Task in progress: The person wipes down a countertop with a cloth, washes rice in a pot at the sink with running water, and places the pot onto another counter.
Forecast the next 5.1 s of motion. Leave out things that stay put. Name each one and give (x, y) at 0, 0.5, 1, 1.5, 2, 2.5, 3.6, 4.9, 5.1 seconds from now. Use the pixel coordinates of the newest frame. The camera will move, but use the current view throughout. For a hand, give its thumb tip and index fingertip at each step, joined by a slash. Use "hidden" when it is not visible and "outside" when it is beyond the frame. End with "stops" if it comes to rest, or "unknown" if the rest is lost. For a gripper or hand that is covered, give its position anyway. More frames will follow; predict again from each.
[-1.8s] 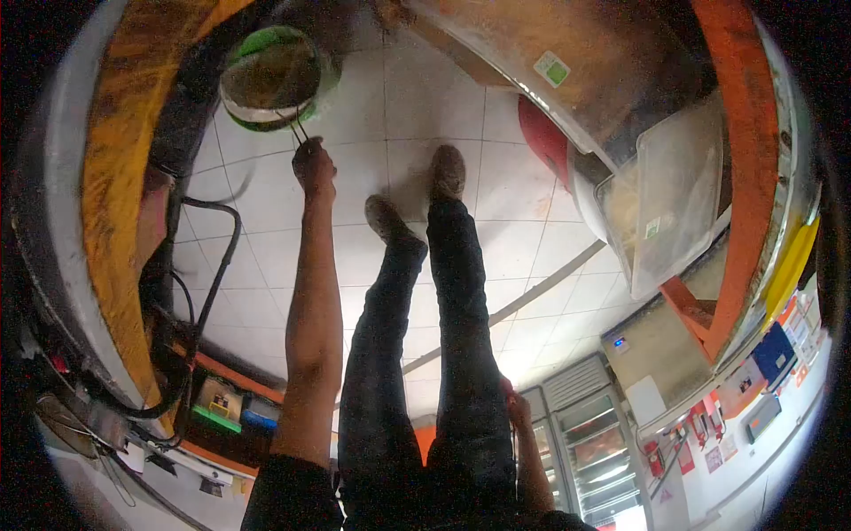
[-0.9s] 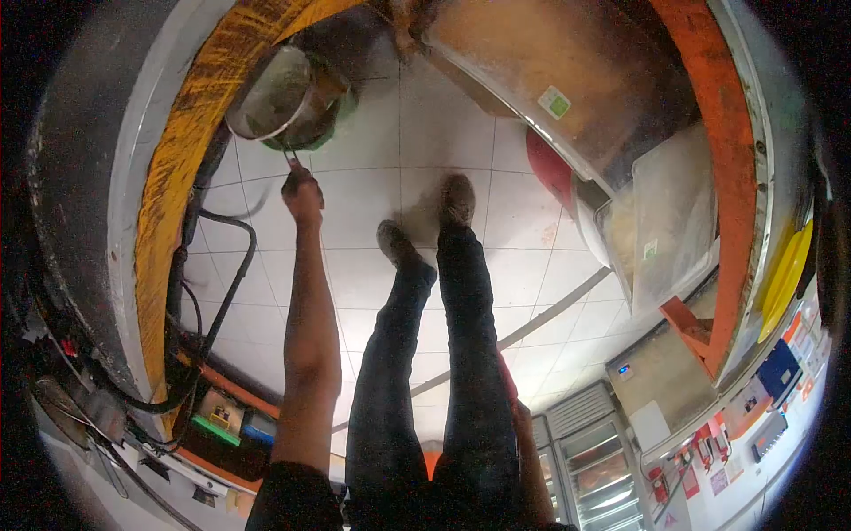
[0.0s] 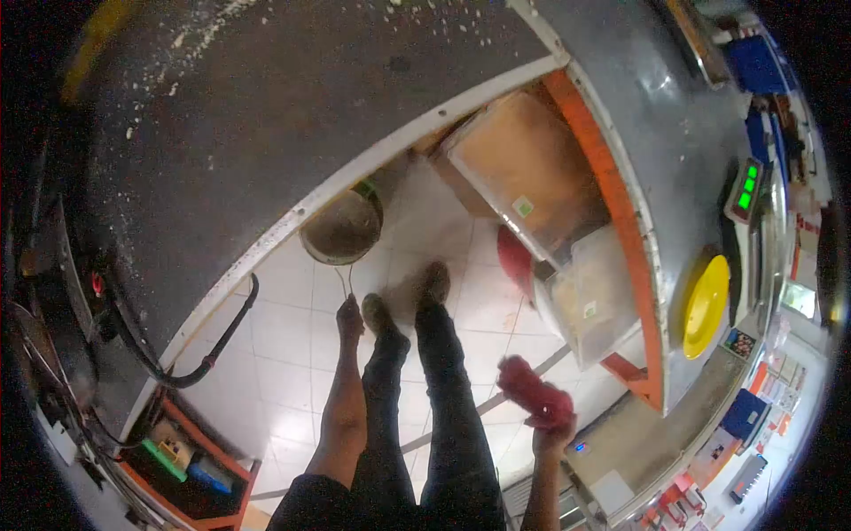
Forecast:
pink cloth: (535, 393) outside outside outside (133, 33) (84, 163) (107, 222) (112, 161) (121, 184)
left hand: (355, 294)/(357, 306) (348, 302)/(345, 299) (361, 299)/(364, 302) (362, 302)/(361, 303) (368, 323)/(366, 324) (362, 308)/(358, 309) (354, 288)/(356, 292) (373, 312)/(372, 312) (365, 302)/(366, 303)
right hand: (566, 409)/(554, 389) (639, 89)/(634, 82) outside outside (141, 34)/(135, 25) (91, 155)/(78, 162) (95, 182)/(103, 191) (130, 117)/(110, 152) (136, 136)/(118, 170)

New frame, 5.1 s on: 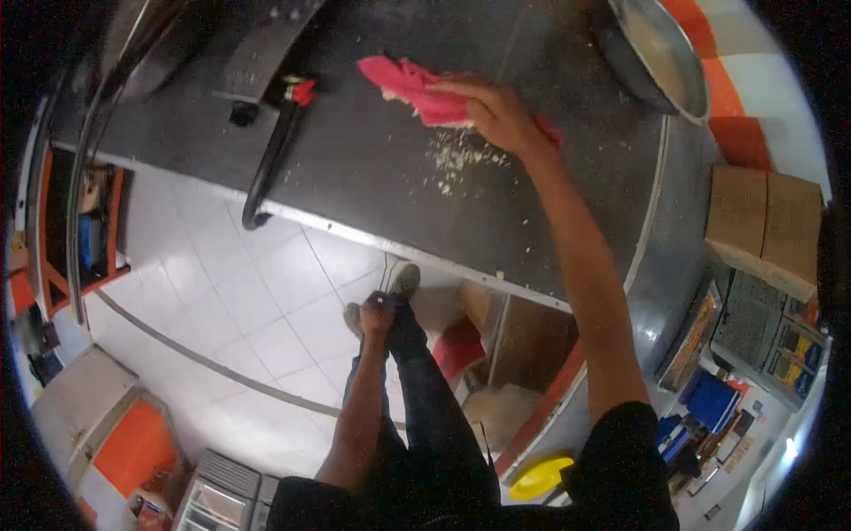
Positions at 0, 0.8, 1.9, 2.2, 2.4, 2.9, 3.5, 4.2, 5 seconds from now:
metal mesh strainer: hidden (364, 282) (311, 332) (352, 325) (373, 311) (407, 313) (437, 303) hidden hidden
pink cloth: (423, 93) (420, 140) (361, 301) (496, 329) (620, 276) (436, 271) (601, 414) (653, 124) outside
left hand: (389, 298)/(387, 298) (365, 325)/(368, 330) (322, 353)/(322, 355) (331, 345)/(331, 350) (339, 337)/(337, 341) (351, 334)/(348, 339) (354, 326)/(349, 330) (363, 323)/(363, 334) (400, 323)/(400, 324)
right hand: (474, 101)/(436, 86) (453, 151)/(434, 129) (399, 300)/(379, 291) (533, 343)/(555, 320) (647, 294)/(661, 275) (473, 278)/(460, 271) (604, 415)/(613, 416) (632, 137)/(653, 122) outside

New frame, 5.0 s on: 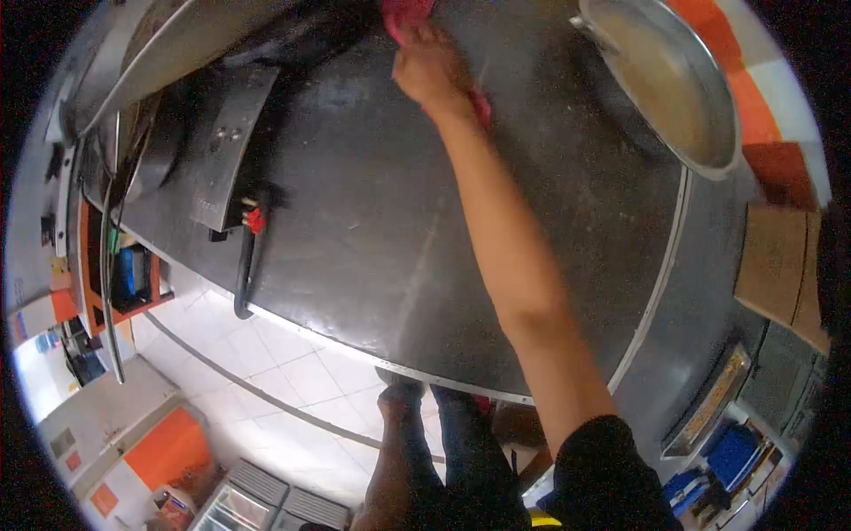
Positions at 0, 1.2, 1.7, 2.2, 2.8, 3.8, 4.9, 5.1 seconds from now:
metal mesh strainer: hidden (397, 329) (393, 329) (396, 323) hidden (409, 288) stops
pink cloth: (410, 19) (328, 393) (370, 335) (386, 411) (502, 409) (497, 394) hidden hidden
left hand: (402, 381)/(404, 381) (380, 382)/(379, 384) (379, 387)/(378, 390) (386, 378)/(384, 379) (405, 357)/(402, 359) (331, 393)/(331, 387) (297, 461)/(299, 459) (308, 477)/(308, 473)
right hand: (402, 48)/(404, 20) (350, 391)/(334, 395) (406, 350)/(381, 331) (394, 413)/(385, 406) (533, 407)/(531, 391) (534, 399)/(532, 382) (500, 381)/(495, 371) (489, 377)/(485, 368)

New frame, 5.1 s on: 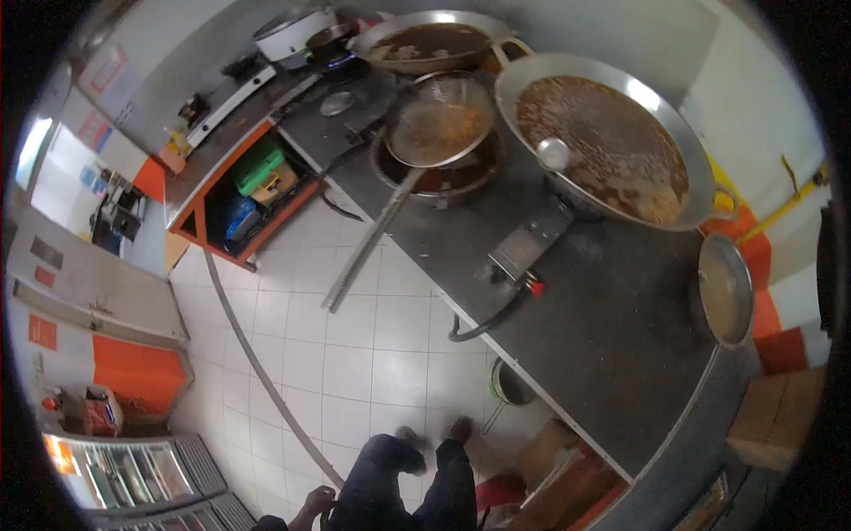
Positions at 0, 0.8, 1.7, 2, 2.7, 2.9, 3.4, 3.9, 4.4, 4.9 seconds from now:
left hand: (336, 497)/(335, 493) (250, 418)/(254, 419) (197, 349)/(202, 354) (171, 334)/(175, 339) (143, 291)/(146, 294) (140, 283)/(143, 286) (123, 241)/(125, 243) (132, 224)/(134, 225) (130, 213)/(131, 215) (117, 181)/(118, 182)
right hand: (576, 449)/(572, 444) (380, 385)/(384, 385) (159, 226)/(162, 227) (161, 240)/(166, 240) (144, 217)/(147, 217) (129, 209)/(130, 210) (156, 201)/(158, 203) (154, 179)/(155, 180) (135, 166)/(136, 167) (128, 165)/(129, 166)

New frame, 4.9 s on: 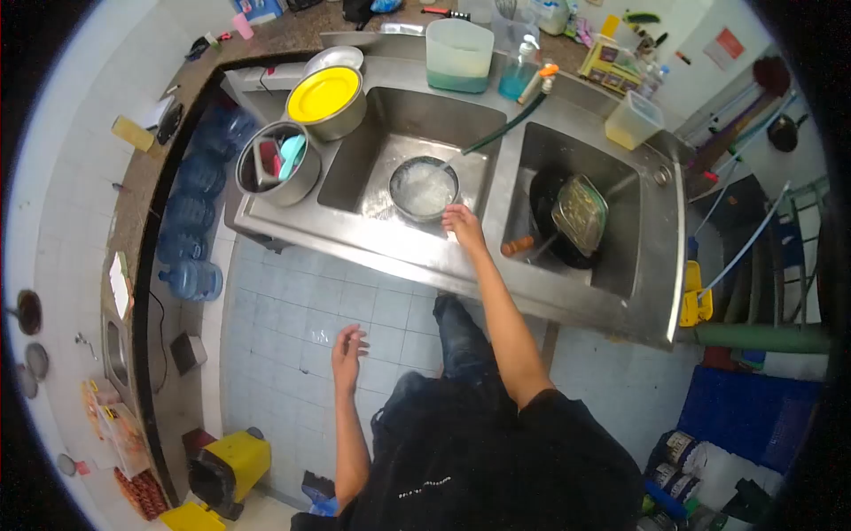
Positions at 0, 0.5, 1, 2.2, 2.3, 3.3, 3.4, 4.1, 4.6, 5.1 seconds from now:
dark pot of rice: (424, 189) (423, 186) (402, 155) (403, 159) (403, 159) (403, 159) (403, 159) (403, 158) (410, 167) (402, 165)
left hand: (357, 332)/(359, 325) (380, 184)/(384, 184) (405, 183)/(408, 187) (432, 191)/(436, 198) (433, 190)/(437, 197) (433, 186)/(439, 194) (432, 181)/(440, 189) (408, 183)/(413, 189) (390, 160)/(389, 158) (396, 166)/(387, 163)
right hand: (450, 216)/(448, 212) (451, 191)/(442, 207) (434, 174)/(425, 180) (476, 70)/(480, 69) (475, 66)/(480, 66) (432, 188)/(433, 195) (435, 190)/(433, 199) (419, 172)/(422, 177) (430, 189)/(436, 187) (411, 184)/(414, 184)

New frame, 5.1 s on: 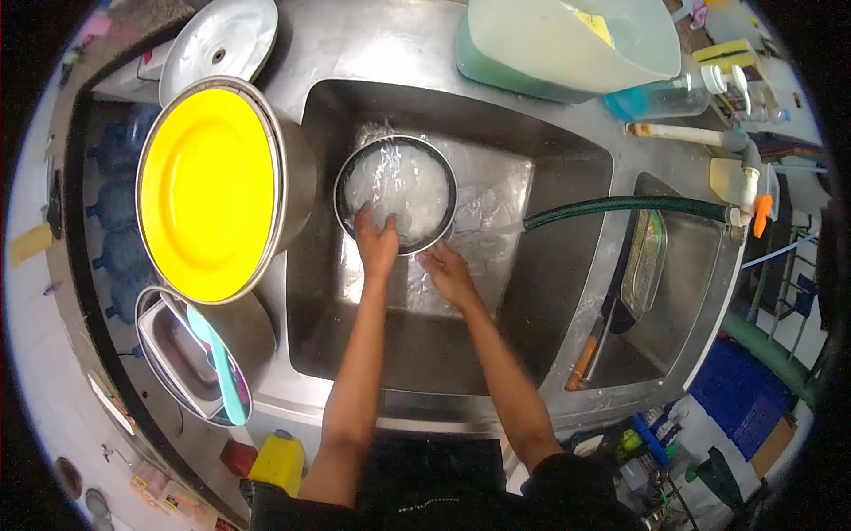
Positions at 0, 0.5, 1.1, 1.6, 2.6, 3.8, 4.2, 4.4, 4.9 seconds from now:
dark pot of rice: (395, 194) (390, 186) (388, 186) (402, 256) (413, 269) stops
orange tap handle: (762, 214) (756, 212) (757, 186) (764, 203) stops
left hand: (390, 217)/(369, 203) (389, 236)/(384, 219) (399, 263)/(393, 242) (411, 290)/(395, 278) (400, 261)/(389, 261) (408, 271)/(397, 272) (406, 266)/(397, 269) (405, 263)/(395, 272) (402, 257)/(415, 257)
right hand: (425, 258)/(426, 247) (758, 252)/(777, 218) (757, 204)/(765, 192) (434, 272)/(439, 250) (402, 260)/(416, 249) (416, 271)/(422, 261) (415, 257)/(424, 252) (417, 255)/(431, 253) (408, 261)/(410, 257)

